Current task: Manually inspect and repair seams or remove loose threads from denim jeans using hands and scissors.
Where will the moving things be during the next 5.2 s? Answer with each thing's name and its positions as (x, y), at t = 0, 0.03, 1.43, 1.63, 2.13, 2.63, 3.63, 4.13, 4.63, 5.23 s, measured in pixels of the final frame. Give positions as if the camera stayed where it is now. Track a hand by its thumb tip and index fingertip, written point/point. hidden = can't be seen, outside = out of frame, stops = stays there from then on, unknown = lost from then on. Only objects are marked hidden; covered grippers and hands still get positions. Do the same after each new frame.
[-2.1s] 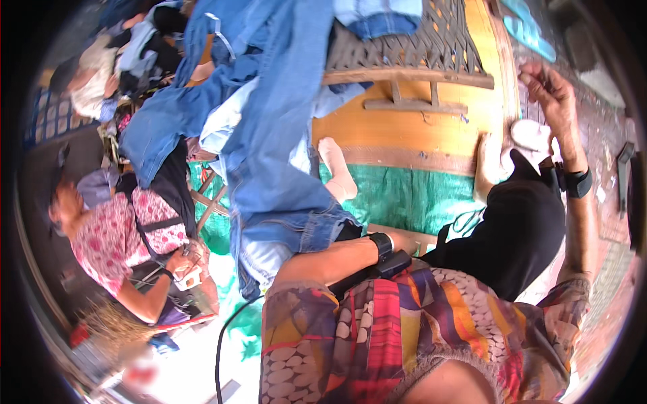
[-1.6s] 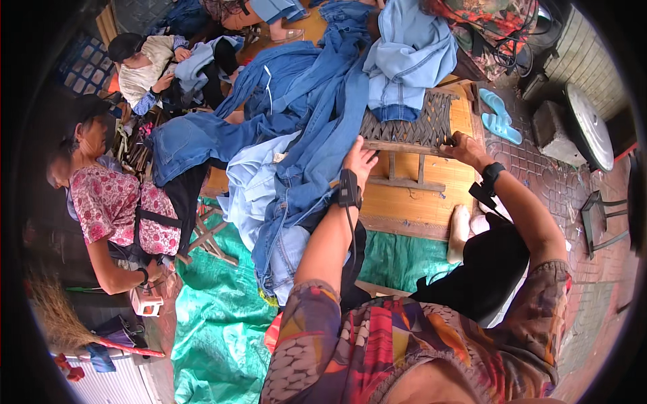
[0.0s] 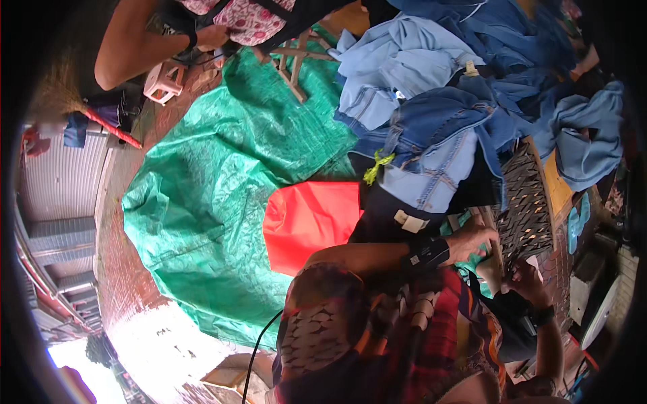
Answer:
woven-seat wooden folding stool: (521, 207) (520, 208) (523, 228) (522, 232) (527, 227) (541, 165) stops
red tote bag: (308, 222) (308, 222) (296, 235) (269, 214) (275, 182) (281, 170) stops
black-lined blue jeans with green tie: (430, 146) (430, 146) (430, 146) (430, 146) (430, 146) (430, 146) (466, 139) hidden (587, 233) (528, 228)
left hand: (498, 230)/(493, 233) (497, 238)/(495, 241) (270, 209)/(271, 212) (233, 198)/(233, 200) (251, 150)/(251, 145) (382, 118)/(382, 111) (422, 70)/(418, 67) unknown
right hand: (504, 283)/(514, 271) (512, 280)/(521, 269) (558, 209)/(558, 211) (557, 209)/(555, 213) (576, 216)/(574, 223) (563, 228)/(568, 217) (586, 150)/(591, 142) unknown

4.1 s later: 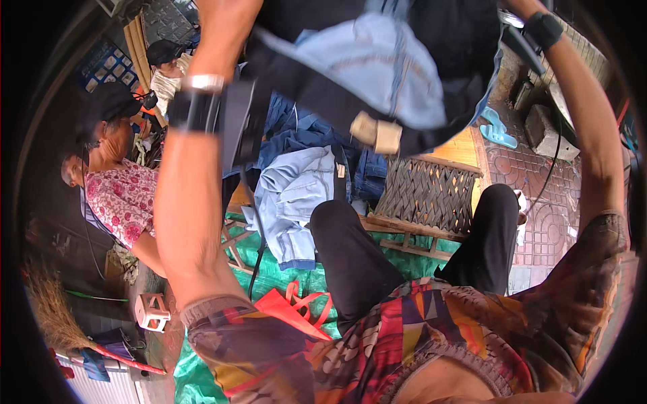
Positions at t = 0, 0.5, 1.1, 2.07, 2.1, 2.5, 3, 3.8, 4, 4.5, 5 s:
black-lined blue jeans with green tie: (374, 66) (438, 151) (420, 209) (406, 221) (403, 222) (392, 220) (407, 219) (401, 210) (404, 202) (398, 217) (398, 219)
large black-handled scissors: hidden hidden hidden (469, 278) (469, 278) (469, 276) (469, 280) (525, 198) (453, 189) (418, 182) (423, 171)
small red thread snips: hidden hidden (482, 143) (486, 281) (486, 279) (485, 283) (485, 283) hidden hidden hidden hidden
left hand: outside (330, 40)/(314, 50) (459, 221)/(443, 176) (367, 188)/(362, 184) (364, 186)/(358, 183) (351, 182)/(342, 181) (364, 184)/(361, 180) (336, 174)/(353, 165) (334, 152)/(346, 148) (376, 232)/(359, 203) (376, 227)/(365, 208)
right hand: outside (533, 50)/(530, 31) (461, 152)/(468, 156) (481, 285)/(485, 282) (482, 285)/(487, 281) (458, 286)/(467, 282) (456, 297)/(473, 288) (512, 222)/(515, 201) (448, 216)/(455, 191) (413, 203)/(416, 185) (419, 197)/(421, 173)

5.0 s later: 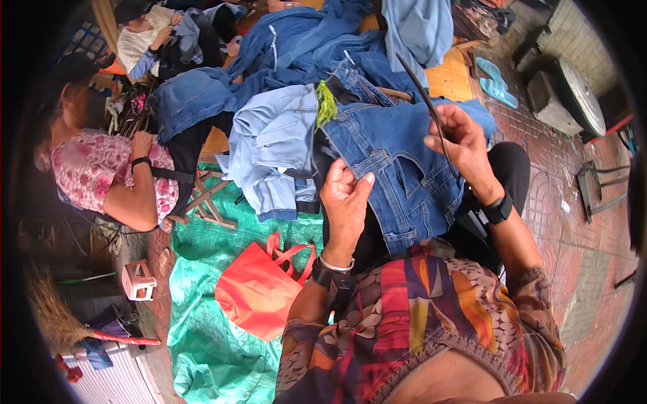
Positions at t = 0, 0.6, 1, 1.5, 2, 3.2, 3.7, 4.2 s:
black-lined blue jeans with green tie: (399, 167) (406, 165) (413, 166) (409, 169) (415, 173) (415, 170) (420, 173) (424, 169)
large black-handled scissors: (432, 113) (380, 122) (392, 118) (393, 128) (405, 119) (405, 139) (421, 119) (418, 120)
left hand: (373, 175)/(359, 151) (384, 154)/(363, 118) (406, 156)/(394, 137) (372, 158)/(380, 137) (408, 152)/(398, 143) (397, 144)/(396, 132) (420, 167)/(420, 157) (429, 169)/(425, 157)
right hand: (426, 142)/(430, 114) (405, 139)/(393, 116) (414, 137)/(404, 114) (412, 149)/(404, 122) (420, 142)/(416, 114) (425, 151)/(423, 125) (430, 138)/(427, 114) (431, 145)/(416, 127)

